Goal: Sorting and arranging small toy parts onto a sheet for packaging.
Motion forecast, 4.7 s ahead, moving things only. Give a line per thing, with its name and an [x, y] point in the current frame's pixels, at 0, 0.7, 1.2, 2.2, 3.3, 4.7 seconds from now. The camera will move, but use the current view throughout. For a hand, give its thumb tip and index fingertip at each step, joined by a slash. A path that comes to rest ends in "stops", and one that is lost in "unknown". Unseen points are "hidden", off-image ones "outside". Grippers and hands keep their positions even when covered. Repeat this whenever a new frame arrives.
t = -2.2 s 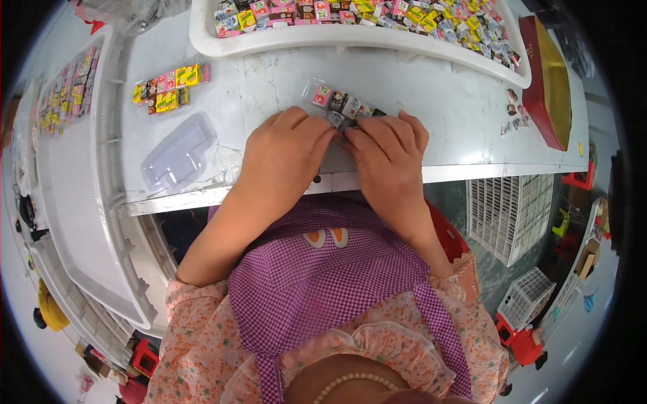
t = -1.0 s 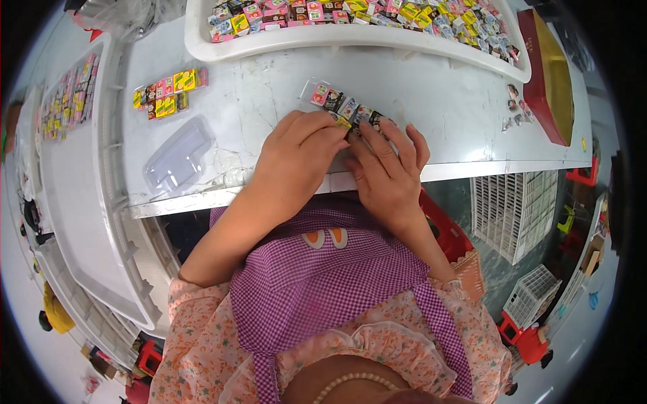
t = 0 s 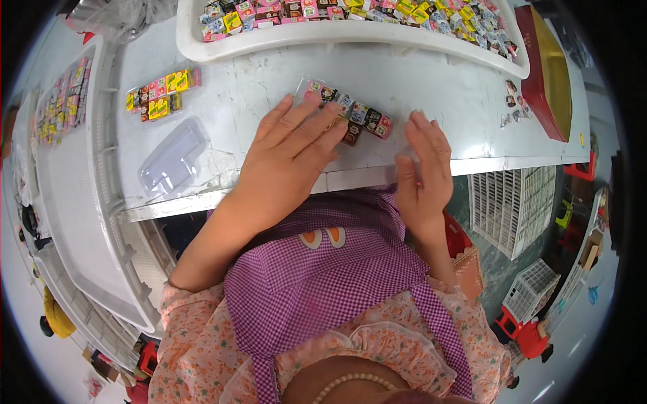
clear tray filled with small boxes: [350, 115] [344, 108] [352, 102] [337, 122] [266, 120] [154, 103]
left hand: [321, 157]/[340, 126] [299, 119]/[290, 81] [287, 99]/[286, 76] [289, 107]/[301, 93] [202, 119]/[215, 104] [120, 117]/[131, 107]
right hand: [391, 156]/[395, 127] [373, 144]/[387, 99] [370, 144]/[385, 93] [369, 160]/[381, 103] [332, 132]/[329, 85] [296, 116]/[286, 90]

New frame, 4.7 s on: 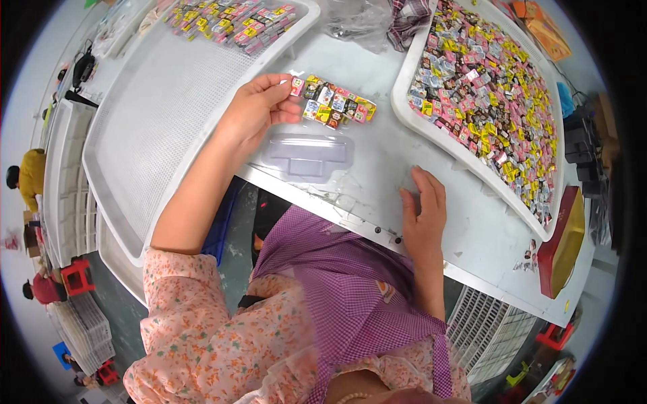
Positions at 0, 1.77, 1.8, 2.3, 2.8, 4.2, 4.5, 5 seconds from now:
clear tray filled with small boxes: [326, 102] [342, 98] stops
stack of empty clear trays: [309, 156] [361, 200] [362, 199] [358, 196] [301, 160] [310, 158] stops
single clear plastic tray: hidden hidden hidden [394, 179] [457, 207] [451, 212] [458, 222] [458, 222]
small pink box: hidden hidden hidden hidden hidden [485, 224] [470, 225] [477, 223]
small pink box: hidden hidden hidden hidden hidden hidden [482, 191] [488, 206]
left hand: [286, 83]/[293, 83] [354, 189]/[368, 167] [355, 189]/[368, 166] [343, 185]/[356, 143] [280, 150]/[295, 135] [444, 88]/[443, 76] [456, 204]/[467, 192] [450, 215]/[462, 213]
right hand: [404, 192]/[412, 171] [383, 196]/[388, 179] [384, 196]/[388, 180] [413, 202]/[418, 198] [486, 213]/[493, 207] [473, 228]/[478, 216] [467, 232]/[465, 219] [473, 231]/[478, 218]

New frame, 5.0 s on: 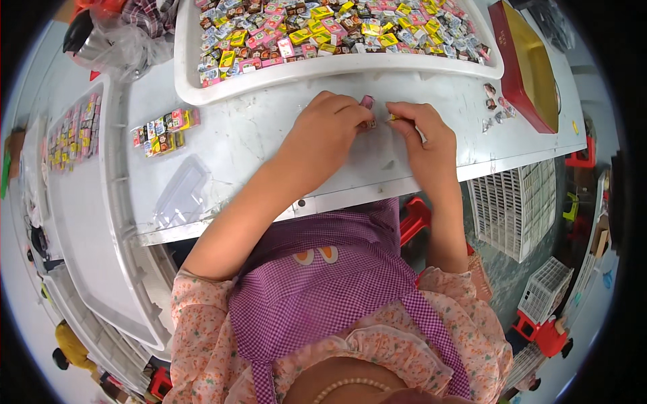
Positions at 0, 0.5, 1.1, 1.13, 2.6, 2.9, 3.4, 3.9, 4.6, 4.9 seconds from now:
single clear plastic tray: [366, 131] [366, 131] [359, 127] [359, 126] [365, 123] [363, 122] [352, 112] [344, 111] [336, 107] [332, 109]
small yellow box: [392, 118] [383, 123] [382, 118] [382, 118] [388, 117] [387, 116] [380, 102] hidden hidden hidden
small pink box: [372, 123] [374, 118] [374, 118] [374, 118] [374, 118] [374, 118] [369, 103] hidden hidden hidden
small pink box: hidden [363, 122] [362, 119] [362, 118] [364, 114] [362, 114] [355, 104] hidden hidden hidden
small pink box: [367, 102] [367, 102] [367, 102] [367, 102] [367, 102] [341, 111] [334, 103] [339, 98] [348, 101] [339, 105]
left hand: [353, 130]/[365, 118] [349, 130]/[360, 116] [349, 127]/[357, 113] [350, 127]/[357, 113] [351, 121]/[354, 111] [343, 121]/[342, 111] [332, 111]/[328, 98] [328, 110]/[328, 101] [313, 121]/[316, 103] [310, 169]/[311, 149]
right hand: [396, 125]/[389, 109] [390, 118]/[387, 107] [379, 123]/[379, 115] [378, 123]/[378, 116] [397, 128]/[403, 116] [394, 126]/[399, 115] [377, 123]/[380, 109] [355, 115]/[351, 92] [352, 117]/[352, 96] [347, 118]/[348, 98]

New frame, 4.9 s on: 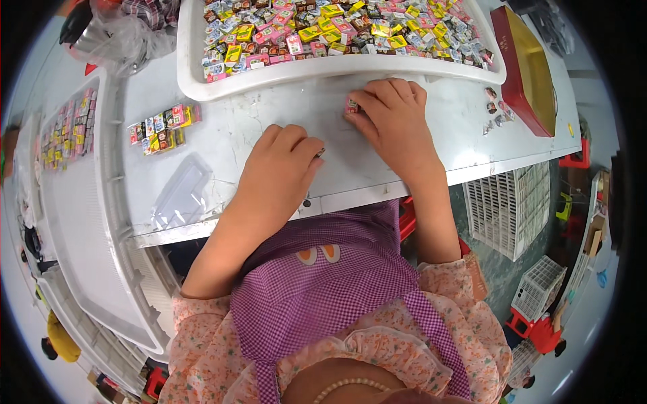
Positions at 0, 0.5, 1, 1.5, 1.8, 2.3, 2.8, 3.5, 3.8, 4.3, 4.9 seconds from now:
single clear plastic tray: [339, 108] [348, 107] [347, 108] [351, 107] [351, 106] [349, 108] [356, 108] [346, 119] stops
small black box: [319, 154] [332, 125] [344, 100] [334, 115] stops
small brown box: hidden hidden hidden hidden hidden hidden outside [315, 111] [318, 113] stops
left hand: [315, 168]/[317, 148] [330, 118]/[339, 105] [325, 125]/[338, 107] [299, 90]/[317, 59] [279, 32]/[276, 12] [304, 7]/outside outside [306, 110]/[306, 100] [310, 111]/[311, 103] [328, 47]/[336, 37] [335, 24]/[339, 15]
right hand: [353, 118]/[355, 97] [358, 112]/[357, 90] [359, 114]/[354, 96] [361, 118]/[360, 100] [362, 113]/[364, 99] [361, 113]/[361, 101] [363, 112]/[365, 99] [345, 126]/[347, 98] [344, 127]/[346, 100] [352, 121]/[353, 95] [350, 122]/[352, 97]

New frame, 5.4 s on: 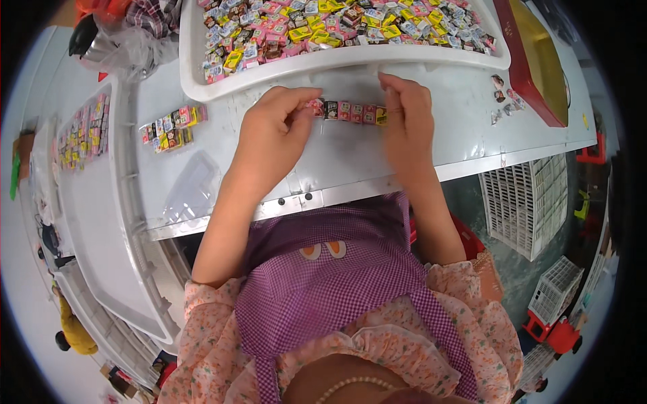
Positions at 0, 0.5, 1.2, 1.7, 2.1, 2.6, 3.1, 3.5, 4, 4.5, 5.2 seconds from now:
small pink box: [314, 106] [301, 103] [299, 111] [285, 99] [281, 99] [275, 98] [275, 98] [275, 98] [275, 98] [275, 98] [283, 102]
small yellow box: hidden hidden hidden [392, 24] [404, 10] [324, 129] [293, 109] [306, 105] hidden hidden [305, 108]
left hand: [311, 111]/[316, 93] [298, 108]/[298, 93] [288, 114]/[290, 98] [280, 107]/[283, 96] [286, 107]/[288, 91] [322, 139]/[326, 112] [294, 121]/[295, 101] [302, 114]/[303, 98] [322, 144]/[326, 103] [334, 162]/[334, 112] [284, 119]/[282, 105]
right hand: [380, 97]/[373, 81] [394, 92]/[391, 78] [414, 88]/[417, 76] [401, 32]/[407, 24] [400, 33]/[403, 25] [335, 124]/[331, 114] [351, 125]/[354, 95] [347, 128]/[349, 99] [369, 134]/[367, 100] [367, 163]/[370, 113] [404, 34]/[411, 33]

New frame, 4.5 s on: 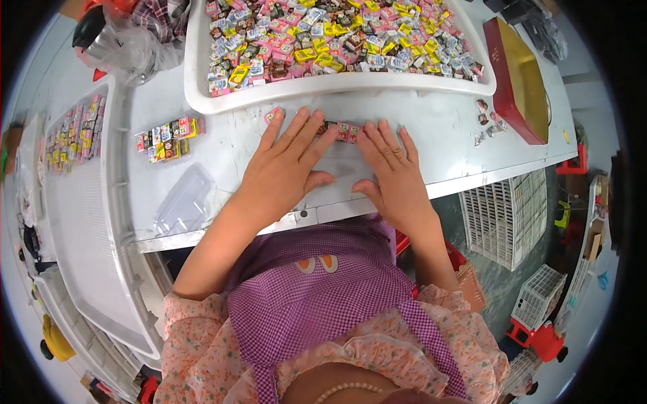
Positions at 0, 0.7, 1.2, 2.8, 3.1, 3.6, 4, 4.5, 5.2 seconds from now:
small pink box: [271, 116] [281, 118] [300, 137] [339, 149] [338, 150] [337, 151] [336, 153] hidden hidden
small white and blue box: hidden hidden [375, 144] [350, 151] [349, 161] stops
left hand: [326, 179]/[330, 130] [280, 135]/[279, 121] [293, 149]/[303, 127] [328, 168]/[331, 160] [328, 174]/[340, 148] [333, 185]/[343, 149] [311, 148]/[313, 117] [347, 182]/[356, 154] [303, 137]/[305, 120]
right hand: [359, 181]/[364, 132] [398, 58]/[405, 57] [377, 144]/[377, 134] [355, 163]/[354, 147] [355, 173]/[355, 152] [417, 104]/[420, 82] [420, 62]/[419, 54] [418, 71]/[418, 60] [341, 144]/[324, 143]

